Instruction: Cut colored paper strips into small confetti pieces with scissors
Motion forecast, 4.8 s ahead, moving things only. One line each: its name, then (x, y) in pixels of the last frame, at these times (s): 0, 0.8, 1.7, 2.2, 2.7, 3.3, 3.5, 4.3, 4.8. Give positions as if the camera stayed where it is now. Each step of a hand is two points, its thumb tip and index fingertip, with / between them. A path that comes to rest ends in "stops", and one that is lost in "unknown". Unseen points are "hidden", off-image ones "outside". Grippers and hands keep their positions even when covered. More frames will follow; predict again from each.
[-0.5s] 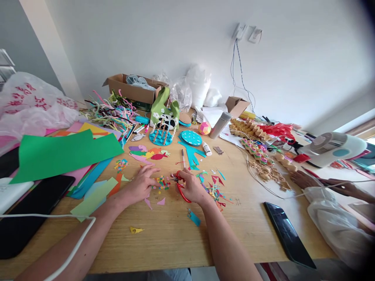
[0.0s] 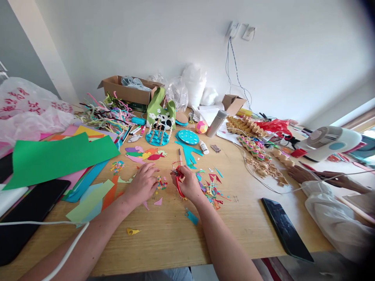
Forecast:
small green paper scrap: hidden hidden hidden hidden (162, 180) (163, 183) (162, 184) (169, 168) (167, 170)
left hand: (157, 182)/(159, 185) (156, 175)/(157, 177) (158, 183)/(161, 185) (157, 177)/(159, 180) (161, 180)/(162, 183) (162, 182)/(163, 186) (163, 185)/(161, 187) (170, 169)/(169, 170) (167, 170)/(168, 173)
right hand: (174, 176)/(178, 179) (176, 175)/(178, 179) (176, 175)/(181, 179) (175, 175)/(176, 178) (161, 183)/(168, 181) (163, 186)/(167, 183) (162, 187)/(166, 184) (162, 181)/(166, 186) (162, 181)/(164, 189)

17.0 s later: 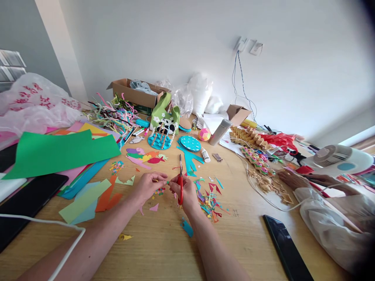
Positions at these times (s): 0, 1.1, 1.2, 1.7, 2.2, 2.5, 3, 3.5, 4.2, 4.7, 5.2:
red-handled scissors: (181, 186) (179, 187) (181, 187) (181, 187) (181, 187) (180, 187) (171, 192) stops
right hand: (168, 183)/(171, 184) (168, 185)/(172, 184) (168, 184)/(172, 183) (167, 183)/(171, 184) (168, 184)/(172, 183) (167, 184)/(172, 184) (160, 186)/(163, 191) (159, 186)/(161, 194) (158, 187)/(165, 196) stops

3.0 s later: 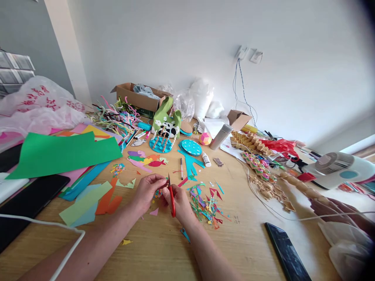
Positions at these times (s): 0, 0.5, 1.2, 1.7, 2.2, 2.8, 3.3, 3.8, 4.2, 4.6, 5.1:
red-handled scissors: (172, 196) (170, 197) (171, 196) (170, 196) (171, 197) (171, 197) (171, 197) (171, 197) (171, 197) (171, 197) (184, 188)
left hand: (167, 181)/(166, 181) (167, 181)/(166, 182) (167, 181)/(166, 183) (166, 181)/(165, 183) (167, 181)/(166, 183) (166, 182)/(165, 183) (166, 181)/(165, 183) (165, 181)/(165, 183) (165, 181)/(165, 182) (165, 180)/(164, 181) (162, 186)/(161, 188)
right hand: (161, 190)/(163, 195) (160, 190)/(162, 198) (159, 191)/(165, 201) (159, 192)/(165, 201) (159, 192)/(164, 202) (160, 192)/(160, 201) (160, 193)/(163, 201) (160, 193)/(163, 202) (159, 193)/(164, 203) (159, 193)/(164, 203) (181, 178)/(177, 194)

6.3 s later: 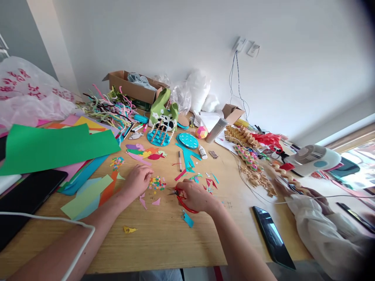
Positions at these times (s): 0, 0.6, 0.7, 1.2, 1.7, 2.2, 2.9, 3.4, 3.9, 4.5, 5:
red-handled scissors: (181, 197) (178, 204) (176, 204) (174, 200) (171, 197) (175, 192) (173, 191) (180, 192) (181, 210) (171, 218) (179, 212)
right hand: (182, 195)/(177, 194) (182, 207)/(175, 202) (178, 206)/(172, 201) (175, 203)/(168, 196) (174, 199)/(169, 195) (178, 193)/(173, 190) (177, 193)/(170, 189) (184, 192)/(179, 190) (184, 213)/(177, 208) (178, 219)/(169, 214) (180, 215)/(173, 208)

